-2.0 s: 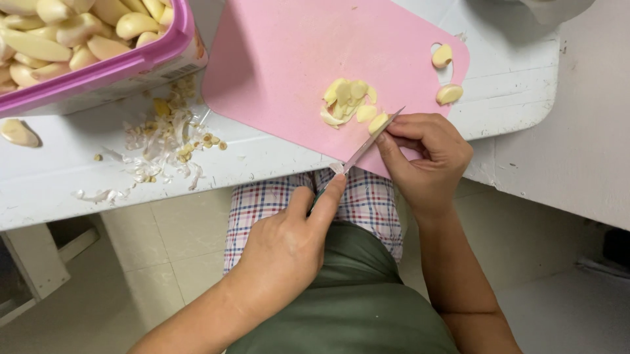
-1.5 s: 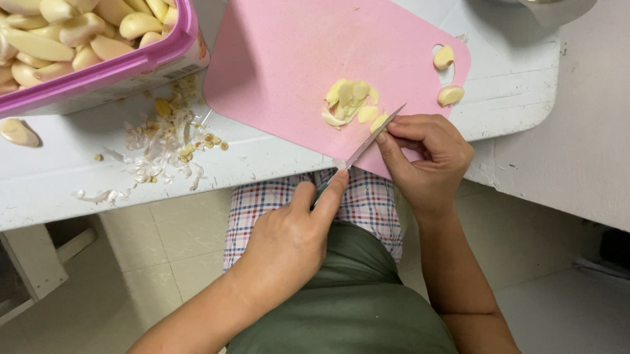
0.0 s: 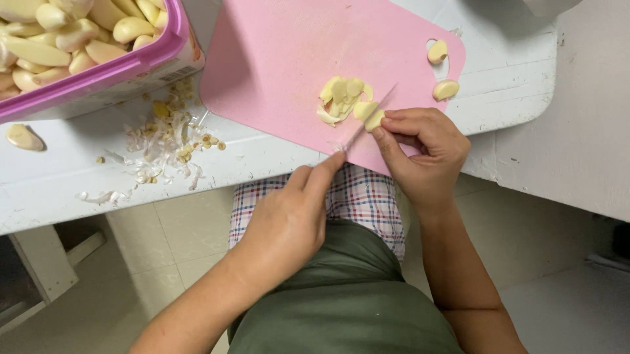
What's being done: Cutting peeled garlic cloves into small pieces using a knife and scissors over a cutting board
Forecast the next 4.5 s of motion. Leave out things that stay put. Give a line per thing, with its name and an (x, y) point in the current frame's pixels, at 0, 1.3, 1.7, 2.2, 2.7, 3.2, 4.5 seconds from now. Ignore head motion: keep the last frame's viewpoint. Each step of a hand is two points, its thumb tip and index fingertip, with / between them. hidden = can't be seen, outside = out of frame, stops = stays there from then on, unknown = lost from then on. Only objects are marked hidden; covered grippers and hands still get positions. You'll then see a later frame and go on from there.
small knife with green handle: (352, 139) (357, 140) (348, 148) (346, 148) (350, 144) (348, 150) (345, 151)
left hand: (317, 202)/(339, 154) (316, 202)/(342, 155) (306, 214)/(331, 164) (306, 215)/(331, 164) (313, 210)/(334, 161) (309, 215)/(332, 166) (308, 216)/(330, 167)

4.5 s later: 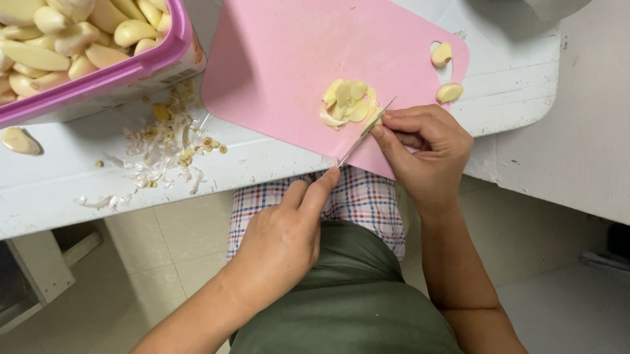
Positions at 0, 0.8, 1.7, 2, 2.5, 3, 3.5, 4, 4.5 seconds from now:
left hand: (311, 219)/(333, 170) (314, 211)/(337, 163) (315, 219)/(336, 169) (313, 220)/(334, 170) (318, 212)/(340, 162) (311, 214)/(335, 164) (318, 209)/(341, 158) (314, 209)/(336, 159) (314, 215)/(338, 164)

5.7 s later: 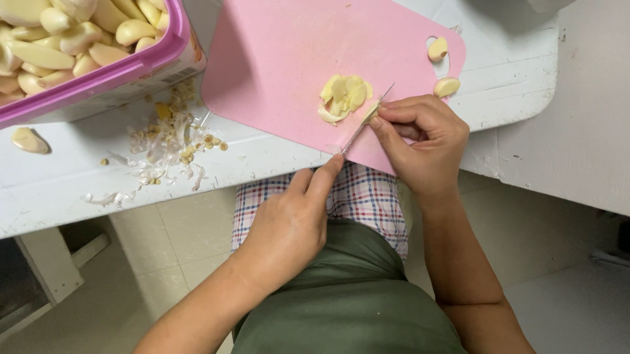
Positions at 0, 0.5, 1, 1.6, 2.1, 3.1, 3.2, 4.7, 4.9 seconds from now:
left hand: (317, 206)/(339, 156) (321, 195)/(345, 147) (313, 211)/(336, 160) (316, 207)/(338, 157) (315, 205)/(338, 156) (313, 196)/(339, 148) (322, 180)/(337, 149) (313, 212)/(334, 164) (317, 206)/(338, 157)

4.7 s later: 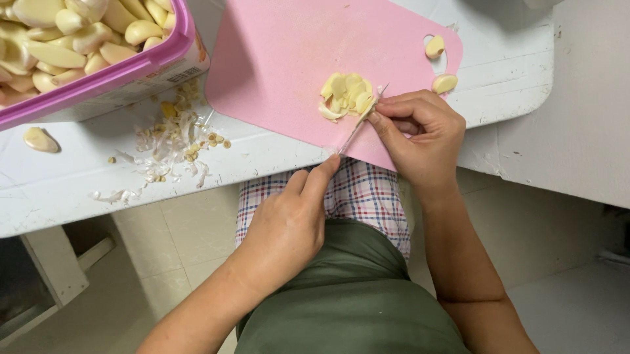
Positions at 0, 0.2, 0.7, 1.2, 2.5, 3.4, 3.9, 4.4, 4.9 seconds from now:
small knife with green handle: (348, 142) (351, 136) (347, 142) (348, 137) (346, 143) (354, 130) (348, 133) (346, 145) (349, 140)
left hand: (315, 207)/(335, 159) (318, 201)/(339, 152) (317, 208)/(334, 158) (314, 203)/(335, 153) (315, 206)/(334, 160) (323, 197)/(342, 146) (315, 198)/(337, 149) (314, 210)/(332, 160) (318, 207)/(337, 157)

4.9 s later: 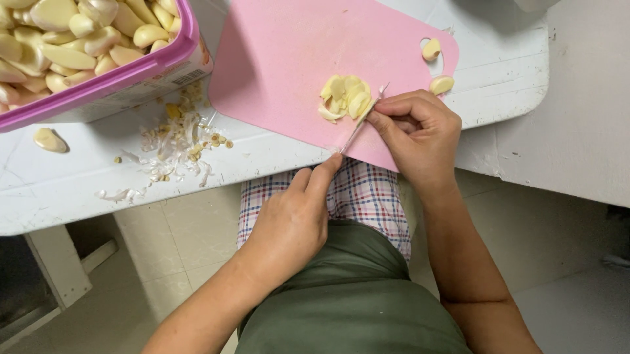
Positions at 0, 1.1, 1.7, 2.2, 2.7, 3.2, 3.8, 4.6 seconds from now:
small knife with green handle: (348, 141) (358, 123) (341, 139) (350, 161) (334, 159) (276, 147) (245, 178) (253, 152)
peeled garlic clove: (369, 108) (370, 109) (370, 115) (509, 25) hidden hidden hidden hidden
peeled garlic clove: (431, 50) (431, 50) (431, 50) (431, 50) (432, 50) (342, 92) (271, 117) (271, 114)
left hand: (319, 206)/(337, 157) (325, 189)/(347, 136) (314, 175)/(329, 148) (316, 195)/(334, 174) (305, 203)/(311, 165) (267, 197)/(266, 160) (239, 221)/(241, 188) (242, 206)/(248, 171)
right hand: (368, 110)/(378, 109) (369, 112)/(377, 108) (365, 120)/(378, 107) (508, 31)/(533, 13) (453, 51)/(435, 36) (338, 100)/(336, 87) (281, 121)/(272, 118) (282, 121)/(270, 115)

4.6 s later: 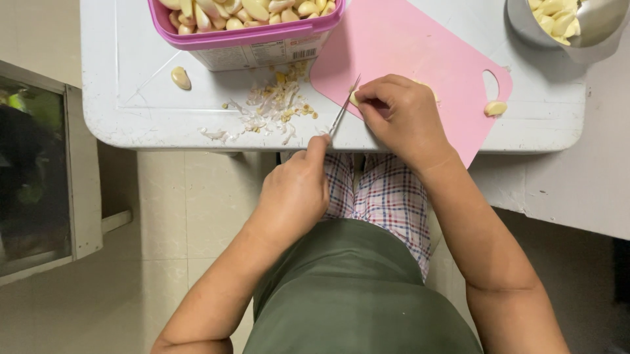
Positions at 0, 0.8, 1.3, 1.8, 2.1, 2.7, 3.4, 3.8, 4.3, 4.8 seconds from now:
small knife with green handle: (336, 124) (336, 142) (404, 149) (411, 143) (410, 142) (407, 144) (405, 145) (404, 146) (404, 144) (407, 136)
peeled garlic clove: (355, 98) (410, 128) (441, 119) (438, 120) (438, 120) (436, 118) stops
left hand: (314, 167)/(324, 141) (310, 173)/(315, 145) (374, 186)/(388, 160) (385, 179)/(398, 155) (380, 180)/(395, 156) (378, 179)/(393, 155) (376, 182)/(393, 157) (374, 186)/(392, 157) (369, 186)/(390, 155) (371, 177)/(390, 148)
right hand: (362, 106)/(357, 97) (423, 133)/(423, 125) (433, 126)/(447, 113) (437, 125)/(446, 115) (436, 124)/(445, 116) (434, 121)/(443, 113) stops

